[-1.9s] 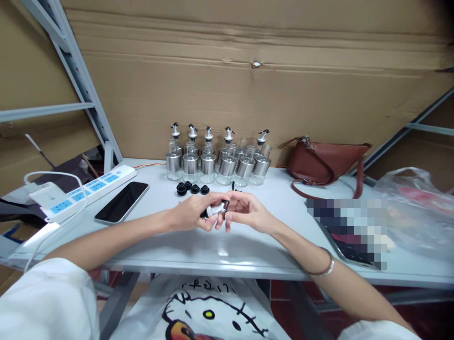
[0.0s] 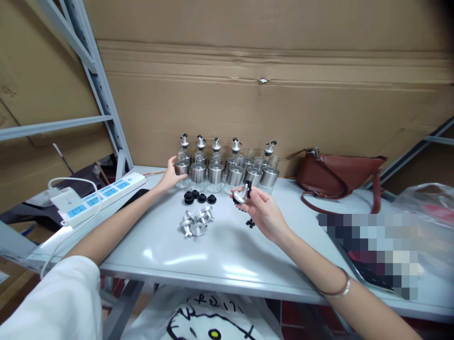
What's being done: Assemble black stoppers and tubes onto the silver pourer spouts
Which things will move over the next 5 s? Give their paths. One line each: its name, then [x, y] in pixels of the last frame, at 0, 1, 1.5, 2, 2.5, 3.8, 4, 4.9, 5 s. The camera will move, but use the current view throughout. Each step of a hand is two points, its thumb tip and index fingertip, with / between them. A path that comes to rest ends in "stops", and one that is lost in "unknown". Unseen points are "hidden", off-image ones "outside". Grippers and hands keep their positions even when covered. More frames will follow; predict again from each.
silver pourer spout with black fittings: [241, 195] [261, 181] [267, 200] [248, 203] [249, 212] [185, 131] [180, 142] [181, 147] [181, 147]
glass bottle with steel sleeve: [182, 171] [213, 183] [234, 240] [236, 246] [239, 250] [183, 163] [181, 167] [182, 172] [182, 172]
silver pourer spout: [209, 213] [209, 213] [209, 213] [209, 213] [209, 213] [209, 213] [209, 213] [214, 210] [220, 206]
left hand: [187, 175]/[178, 158] [218, 190]/[207, 170] [240, 264]/[234, 216] [243, 286]/[241, 228] [243, 285]/[244, 238] [188, 160]/[179, 148] [186, 166]/[177, 155] [187, 168]/[179, 157] [196, 181]/[194, 172]
right hand: [249, 191]/[239, 192] [262, 185]/[265, 175] [269, 217]/[268, 198] [242, 241]/[244, 203] [241, 244]/[239, 215] [254, 191]/[253, 176] [234, 201]/[226, 192] [223, 214]/[223, 215] [231, 212]/[231, 214]

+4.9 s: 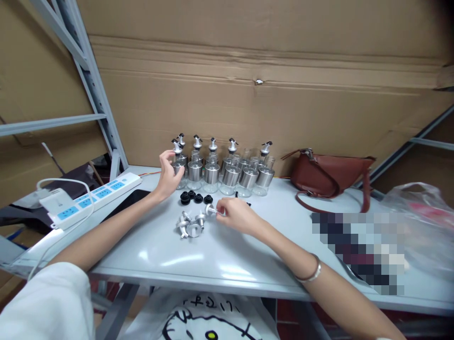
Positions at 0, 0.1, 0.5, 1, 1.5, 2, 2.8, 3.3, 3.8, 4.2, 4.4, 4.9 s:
silver pourer spout: [211, 211] [217, 206] [238, 230] [233, 249] [231, 241] [231, 238] [232, 237] [230, 235] stops
small black spout cap: hidden hidden hidden hidden hidden hidden [254, 212] [235, 225] [235, 221] [236, 223] hidden hidden
left hand: [183, 169]/[176, 157] [192, 182]/[191, 173] [228, 256]/[237, 249] [231, 274]/[238, 255] [228, 258]/[235, 247] [227, 254]/[235, 243] [228, 255]/[235, 243] [227, 251]/[234, 239] [227, 249]/[233, 236] [227, 249]/[233, 238] [228, 251]/[235, 239] [226, 248]/[231, 234]
right hand: [220, 214]/[219, 216] [228, 212]/[227, 215] [248, 231]/[250, 236] [235, 246]/[241, 251] [255, 224]/[258, 224] [256, 223]/[253, 221] [259, 219]/[258, 219] [237, 227]/[233, 226] [238, 224]/[233, 221] [238, 225]/[227, 223] stops

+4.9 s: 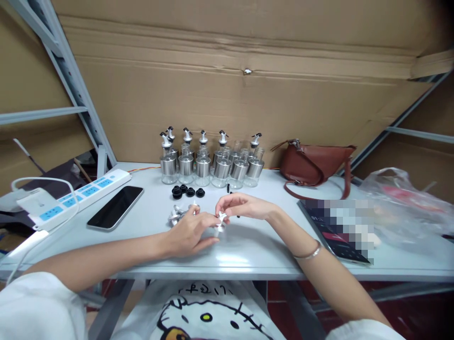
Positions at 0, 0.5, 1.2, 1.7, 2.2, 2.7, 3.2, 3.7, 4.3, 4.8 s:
silver pourer spout: [221, 223] [222, 197] [214, 192] [220, 188] [213, 192] [211, 197] [211, 199] [208, 204] [208, 199] [210, 207]
black ribbed stopper: [177, 193] [178, 192] [200, 191] [176, 189] [195, 189] [201, 194] [204, 198] [201, 204] [203, 199] [207, 201]
left hand: [217, 237]/[222, 224] [182, 186]/[180, 185] [196, 185]/[195, 185] [179, 182]/[178, 186] [193, 179]/[193, 185] [200, 191]/[198, 192] [204, 204]/[204, 195] [205, 210]/[204, 202] [205, 206]/[204, 195] [203, 205]/[205, 198]
right hand: [226, 217]/[218, 216] [224, 195]/[223, 197] [213, 194]/[218, 193] [220, 188]/[222, 186] [215, 196]/[219, 195] [215, 200]/[216, 199] [218, 203]/[213, 205] [212, 208]/[212, 211] [211, 200]/[215, 203] [212, 209]/[206, 197]

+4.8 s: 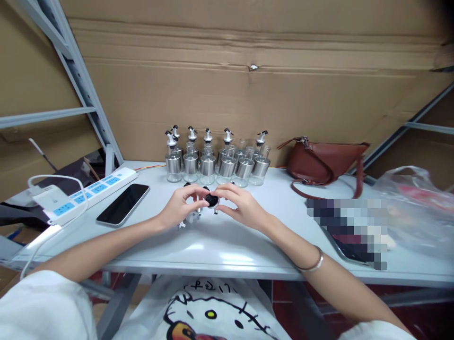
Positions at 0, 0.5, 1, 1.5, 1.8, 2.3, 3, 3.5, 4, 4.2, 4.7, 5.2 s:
silver pourer spout: [214, 205] [212, 208] [213, 208] [209, 212] [210, 213] [209, 211] [207, 214] [210, 219] [210, 218] [209, 214] [208, 207] [209, 209]
small black spout cap: [216, 212] [211, 217] [212, 217] [214, 211] [214, 208] [210, 201] hidden hidden hidden hidden hidden hidden
black ribbed stopper: [211, 199] [211, 201] [212, 200] [209, 207] [208, 211] [205, 218] [201, 222] [206, 227] [205, 227] [205, 223] [208, 216] [209, 218]
black tube-like spout lever: hidden hidden hidden hidden [245, 196] [248, 195] [220, 205] [218, 212] [218, 210] [214, 203] [210, 195] [212, 197]
left hand: [208, 203]/[209, 196] [209, 209]/[214, 196] [208, 206]/[212, 193] [211, 211]/[218, 212] [214, 210]/[210, 209] [213, 206]/[215, 198] [213, 206]/[210, 201] [216, 212]/[209, 208] [216, 211]/[209, 207] [212, 205]/[203, 202] [209, 197]/[197, 196] [209, 199]/[200, 197]
right hand: [217, 207]/[211, 195] [215, 209]/[207, 197] [215, 205]/[211, 200] [221, 198]/[221, 203] [248, 194]/[246, 194] [249, 191]/[250, 192] [216, 203]/[219, 200] [213, 209]/[216, 207] [215, 208]/[215, 206] [214, 214]/[210, 200] [211, 218]/[207, 194] [217, 204]/[208, 199]

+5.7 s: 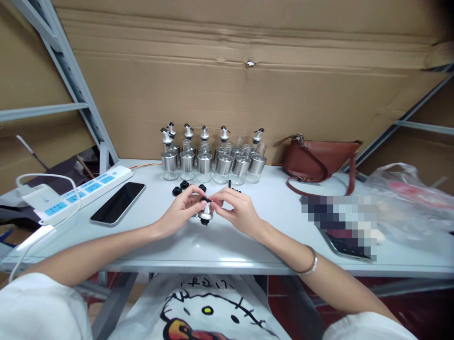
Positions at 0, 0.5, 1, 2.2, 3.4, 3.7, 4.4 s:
glass bottle with steel sleeve: [187, 164] [187, 164] [187, 164] [186, 160] [221, 229] [219, 233] [218, 239]
silver pourer spout: [206, 212] [205, 210] [203, 209] [223, 176] [248, 182] [235, 195] [234, 208]
black ribbed stopper: [205, 221] [203, 220] [202, 219] [223, 186] [245, 193] [233, 207] hidden
black tube-like spout lever: [208, 200] [210, 198] [208, 198] hidden [254, 161] [240, 178] [239, 196]
left hand: [209, 202]/[205, 199] [208, 201]/[203, 195] [205, 196]/[199, 196] [192, 162]/[191, 143] [233, 218]/[224, 178] [235, 226]/[231, 192] [233, 227]/[231, 216]
right hand: [213, 204]/[208, 203] [214, 203]/[209, 200] [213, 206]/[208, 202] [227, 185]/[221, 176] [248, 210]/[253, 171] [233, 221]/[235, 188] [239, 221]/[226, 213]

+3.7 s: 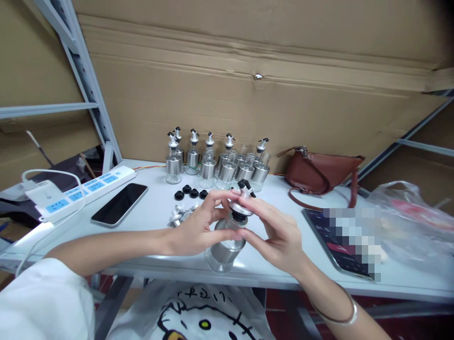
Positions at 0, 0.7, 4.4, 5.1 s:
glass bottle with steel sleeve: [227, 244] [226, 249] [191, 168] [191, 168]
silver pourer spout: [241, 204] [240, 217] [193, 144] [193, 144]
black tube-like spout lever: [247, 187] [245, 205] [194, 137] [194, 137]
silver pourer spout: [196, 210] [196, 210] [225, 222] [220, 220]
left hand: [240, 236]/[238, 201] [238, 237]/[237, 226] [227, 234]/[224, 220] [226, 240]/[215, 221]
right hand: [238, 230]/[244, 198] [245, 231]/[234, 223] [256, 329]/outside [245, 226]/[243, 227]

